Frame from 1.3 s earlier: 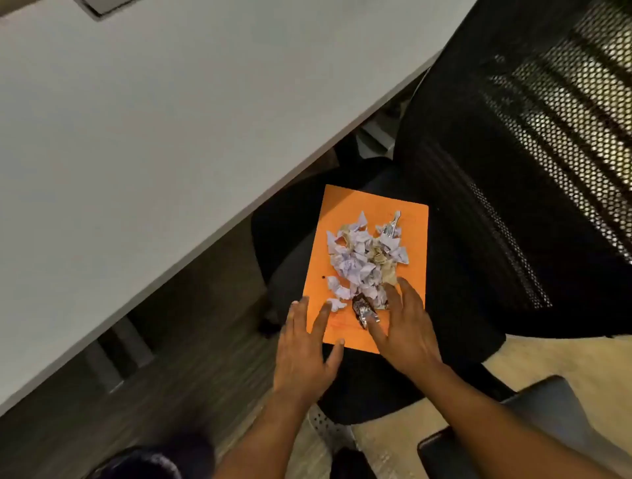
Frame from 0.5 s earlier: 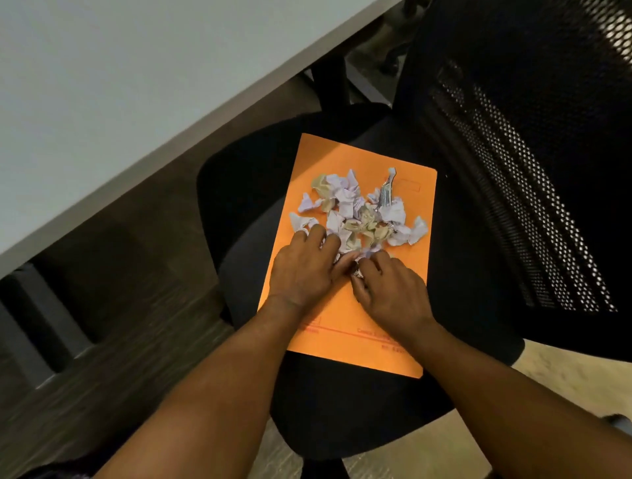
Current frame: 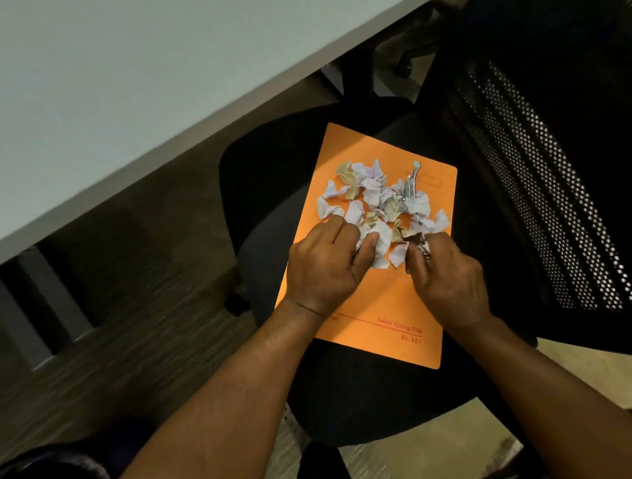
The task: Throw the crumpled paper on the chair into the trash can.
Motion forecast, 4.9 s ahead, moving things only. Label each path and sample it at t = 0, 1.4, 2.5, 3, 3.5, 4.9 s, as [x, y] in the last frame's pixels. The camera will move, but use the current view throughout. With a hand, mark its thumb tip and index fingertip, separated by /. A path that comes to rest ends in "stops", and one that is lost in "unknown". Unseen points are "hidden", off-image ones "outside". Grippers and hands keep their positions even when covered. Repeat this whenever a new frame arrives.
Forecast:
crumpled white paper scraps: [369, 240] outside outside outside hidden hidden
crumpled paper and foil scraps: [423, 248] outside outside outside hidden hidden
crumpled yellow and white paper scraps: [385, 212] [385, 212] [385, 212] [385, 212] [385, 212] [370, 240]
crumpled paper scraps with printed strip: [417, 201] [417, 201] [417, 201] [417, 201] [417, 201] [388, 245]
left hand: [367, 226]/[349, 241] outside outside outside/[24, 444] [270, 322]/[249, 271] [369, 246]/[352, 251]
right hand: [410, 246]/[421, 247] outside outside [50, 478]/[96, 403] [288, 297]/[311, 254] [389, 242]/[394, 250]

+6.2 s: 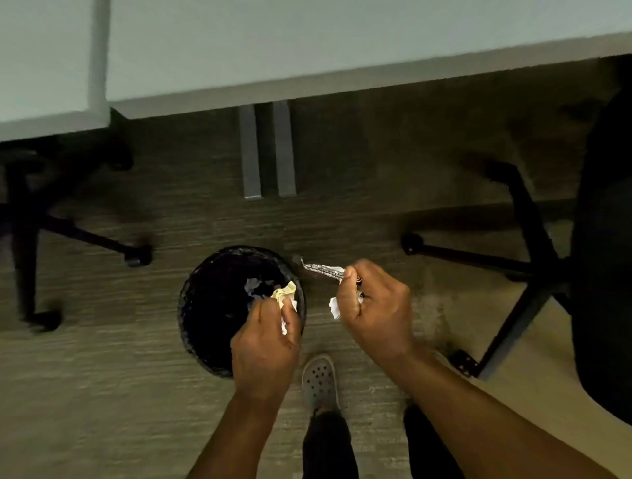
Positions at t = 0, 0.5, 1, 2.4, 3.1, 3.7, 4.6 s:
crumpled yellow and white paper scraps: [284, 298] [201, 320] [215, 324] hidden hidden hidden hidden
crumpled paper scraps with printed strip: [341, 281] [221, 312] [228, 321] hidden hidden hidden hidden
left hand: [284, 301]/[278, 319] [196, 318]/[197, 330] [211, 332]/[192, 315] outside outside outside outside
right hand: [354, 267]/[350, 286] [216, 302]/[232, 300] [220, 319]/[231, 288] outside outside outside outside

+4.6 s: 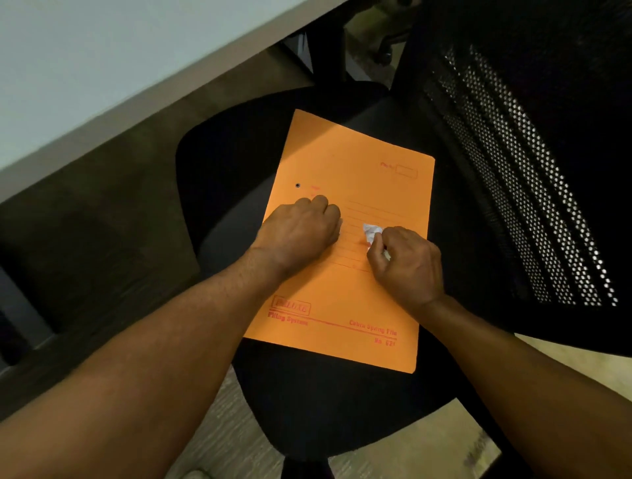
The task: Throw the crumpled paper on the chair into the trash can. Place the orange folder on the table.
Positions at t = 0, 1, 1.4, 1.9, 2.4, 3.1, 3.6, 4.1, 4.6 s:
crumpled white and beige paper scraps: [334, 225] outside outside outside outside outside hidden hidden hidden
crumpled white paper scraps: [374, 236] outside outside outside outside outside hidden hidden hidden
orange folder: [345, 240] [345, 240] [345, 240] [345, 240] [345, 240] [345, 240] [348, 242] [369, 319] hidden
left hand: [342, 216]/[327, 216] outside outside outside outside [121, 413]/[107, 368] [254, 314]/[245, 287] [167, 463]/[185, 404] unknown
right hand: [380, 235]/[384, 251] outside outside outside outside [138, 359]/[172, 303] [390, 310]/[428, 290] [500, 431]/[489, 390] unknown

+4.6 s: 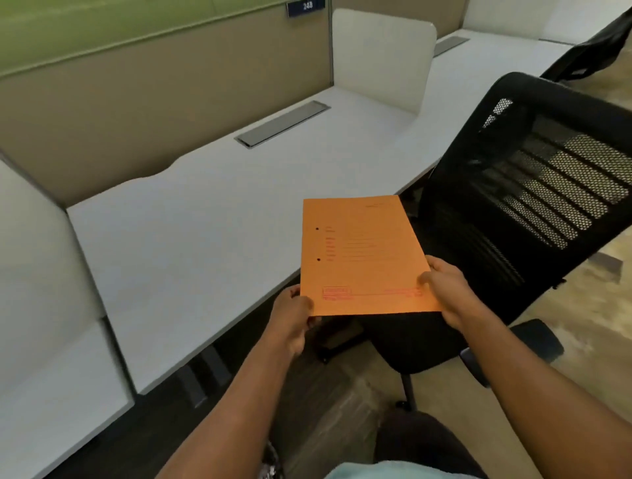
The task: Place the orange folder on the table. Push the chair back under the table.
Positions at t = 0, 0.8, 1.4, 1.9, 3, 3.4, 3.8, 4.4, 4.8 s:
orange folder: [362, 253] [239, 175] [227, 171] [225, 172] [226, 165] stops
left hand: [313, 303]/[313, 287] [219, 231]/[212, 218] [224, 206]/[215, 202] [228, 204]/[212, 205] [225, 219]/[205, 212] [229, 242]/[209, 236] [248, 285]/[223, 273] [361, 251]/[337, 227] [529, 219]/[501, 195]
right hand: [418, 275]/[416, 258] [295, 185]/[287, 163] [267, 170]/[264, 160] [251, 184]/[260, 173] [250, 206]/[255, 191] [251, 226]/[255, 206] [268, 270]/[274, 240] [382, 240]/[395, 206] [575, 191]/[590, 162]

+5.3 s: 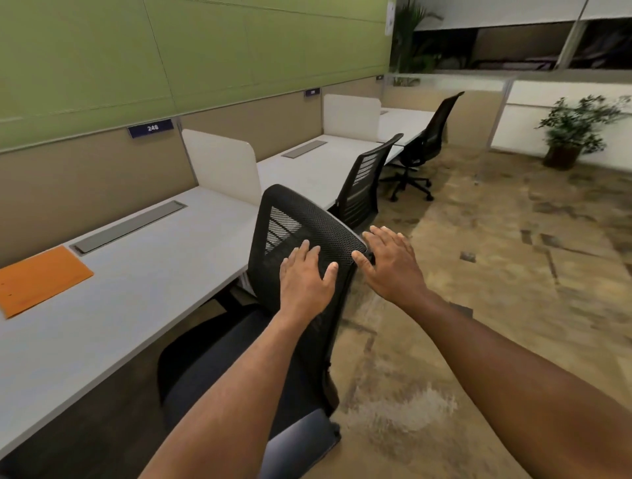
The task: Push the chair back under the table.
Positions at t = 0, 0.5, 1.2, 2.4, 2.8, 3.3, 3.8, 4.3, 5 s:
black mesh-back office chair: [291, 331] [293, 306] [303, 298] [387, 408] [379, 426] [379, 426] [225, 388] [164, 356] [124, 342]
left hand: [334, 261]/[316, 244] [354, 231]/[314, 214] [366, 244]/[327, 231] [404, 431]/outside [280, 444]/[198, 466] [194, 413]/[128, 429] [103, 384]/[61, 410] [35, 366]/[21, 425] outside
right hand: [356, 252]/[367, 231] [359, 209]/[360, 211] [340, 224]/[333, 217] [383, 264]/[363, 259] [369, 270]/[351, 255] [319, 264]/[318, 249] [250, 258]/[262, 267] [198, 255]/[224, 266] [165, 243]/[196, 253]

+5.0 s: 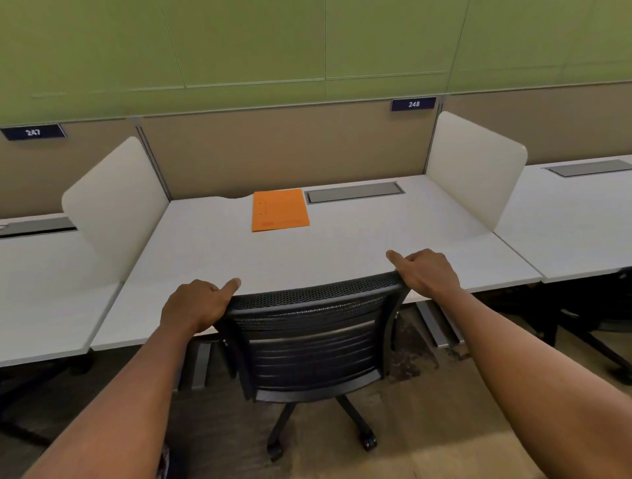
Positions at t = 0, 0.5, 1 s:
black mesh-back office chair: [312, 342] [305, 327] [307, 331]
left hand: [237, 279]/[215, 314] [227, 264]/[212, 294] [219, 259]/[203, 267]
right hand: [389, 253]/[414, 278] [378, 243]/[396, 270] [378, 240]/[389, 263]

